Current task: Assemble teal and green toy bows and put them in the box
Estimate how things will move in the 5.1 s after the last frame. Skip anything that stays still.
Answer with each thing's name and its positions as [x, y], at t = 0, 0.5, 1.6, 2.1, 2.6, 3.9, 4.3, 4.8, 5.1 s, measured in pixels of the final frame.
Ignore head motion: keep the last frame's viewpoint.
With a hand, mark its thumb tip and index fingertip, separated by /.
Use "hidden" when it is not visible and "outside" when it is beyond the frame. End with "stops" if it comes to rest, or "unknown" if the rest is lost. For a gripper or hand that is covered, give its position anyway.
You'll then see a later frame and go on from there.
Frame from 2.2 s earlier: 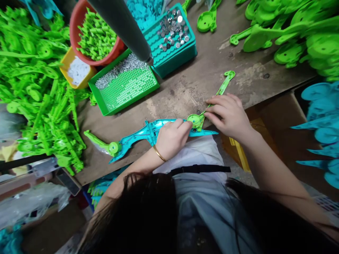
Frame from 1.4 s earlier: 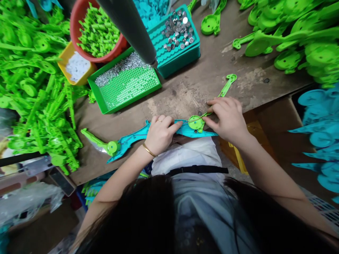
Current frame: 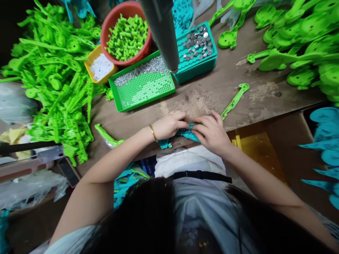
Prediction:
teal toy bow with green limbs: [165, 140] [165, 139] hidden [147, 129] stops
translucent plastic blade insert: hidden hidden hidden hidden hidden [199, 108] [228, 100] [217, 105] [215, 104]
right hand: [193, 131]/[192, 131] [193, 130]/[192, 130] [202, 110]/[205, 101] outside outside [198, 116]/[200, 113] [219, 97]/[219, 98] [206, 106]/[211, 106] [202, 108]/[211, 109]

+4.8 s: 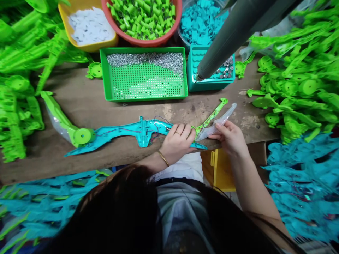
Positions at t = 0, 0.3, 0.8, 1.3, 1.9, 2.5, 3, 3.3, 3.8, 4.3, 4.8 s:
translucent plastic blade insert: [217, 123] [216, 122] [214, 122] [211, 123] [209, 126] [217, 124] stops
left hand: [196, 149]/[194, 130] [196, 149]/[193, 130] [196, 146]/[200, 134] [197, 147]/[201, 133] [196, 147]/[200, 133] [192, 147]/[200, 133] [193, 148]/[200, 133] [196, 151]/[202, 134] [207, 153]/[214, 143] [203, 155]/[210, 148] [202, 165]/[210, 159]
right hand: [214, 124]/[214, 123] [210, 125]/[212, 126] [224, 107]/[228, 104] [212, 122]/[210, 119] [215, 120]/[212, 118] [247, 52]/[242, 43] [263, 50]/[259, 39] [318, 20]/[310, 12] [274, 50]/[287, 35] [298, 60]/[291, 59] [291, 66]/[285, 61]

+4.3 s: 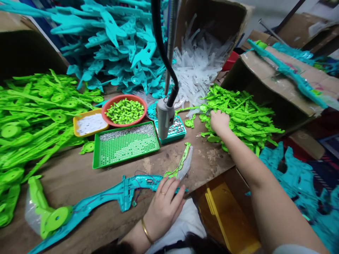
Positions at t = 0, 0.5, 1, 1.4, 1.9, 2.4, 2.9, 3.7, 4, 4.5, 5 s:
green limb cover with round hub: hidden hidden [237, 133] [184, 172] [174, 158] [175, 157] [175, 159] [184, 171] [186, 170] [182, 168] [183, 168]
left hand: [182, 198]/[185, 188] [184, 211]/[188, 200] [183, 200]/[181, 183] [177, 189]/[176, 184] [168, 176]/[167, 172] [168, 176]/[167, 174] [168, 177]/[167, 174] [177, 187]/[177, 183] [174, 194]/[174, 182] [173, 199]/[165, 182] [178, 199]/[172, 185]
right hand: [215, 116]/[213, 114] [214, 118]/[211, 115] [258, 118]/[255, 115] [202, 154]/[201, 148] [192, 147]/[191, 145] [190, 146]/[189, 143] [190, 148]/[189, 143] [175, 198]/[168, 177] [177, 196]/[173, 174] [173, 194]/[169, 175] [173, 194]/[169, 174]

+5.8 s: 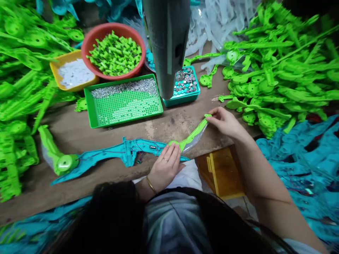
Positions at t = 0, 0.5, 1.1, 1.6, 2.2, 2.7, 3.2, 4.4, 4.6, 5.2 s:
teal toy bow with green limbs: [128, 150] [126, 149] [127, 148] [127, 148] [126, 150] [130, 144] [132, 150] [137, 157] [135, 158] [136, 155]
translucent plastic blade insert: [195, 139] [206, 135] [209, 135] [216, 136] [224, 141] [223, 137] [206, 141] [186, 152] [183, 155] [185, 148]
green limb cover with round hub: [192, 136] [203, 131] [206, 134] [214, 134] [221, 137] [216, 134] [201, 135] [186, 145] [184, 147] [186, 142]
left hand: [185, 162]/[181, 152] [200, 138]/[197, 141] [193, 147]/[189, 148] [187, 150]/[181, 146] [184, 150]/[182, 147] [185, 149]/[185, 146] [184, 149]/[181, 146] [146, 141]/[149, 137] [142, 142]/[146, 139] [142, 150]/[147, 147]
right hand: [204, 118]/[208, 115] [206, 126]/[206, 120] [192, 142]/[194, 137] [191, 149]/[192, 139] [188, 154]/[188, 141] [181, 158]/[182, 151] [220, 107]/[213, 112] [146, 166]/[148, 163] [144, 169]/[141, 163] [140, 141]/[140, 140]

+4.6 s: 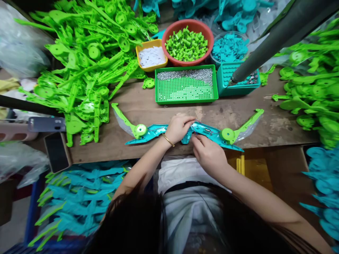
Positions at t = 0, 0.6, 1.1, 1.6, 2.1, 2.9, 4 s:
translucent plastic blade insert: [248, 131] [252, 125] [251, 125] [250, 124] [253, 125] [252, 126] [249, 132]
left hand: [194, 121]/[197, 120] [191, 128]/[194, 127] [190, 130]/[193, 129] [187, 128]/[188, 126] [190, 125]/[189, 125] [196, 137]/[195, 129] [190, 128]/[190, 128]
right hand: [195, 143]/[191, 139] [198, 117]/[195, 117] [192, 115]/[191, 116] [196, 119]/[196, 116] [204, 121]/[204, 118] [197, 122]/[191, 120] [199, 124]/[198, 122]

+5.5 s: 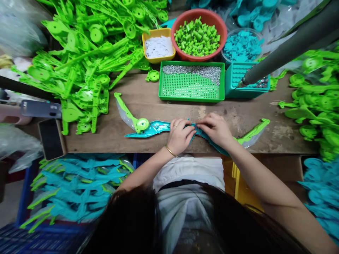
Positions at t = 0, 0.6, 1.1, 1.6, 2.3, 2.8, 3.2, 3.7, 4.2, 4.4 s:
right hand: [198, 124]/[196, 124] [198, 127]/[196, 125] [198, 127]/[196, 126] [199, 128]/[197, 126] [198, 128]/[197, 130] [199, 127]/[197, 125] [199, 128]/[195, 126] [205, 137]/[202, 125] [203, 129]/[207, 131] [203, 127]/[206, 129]

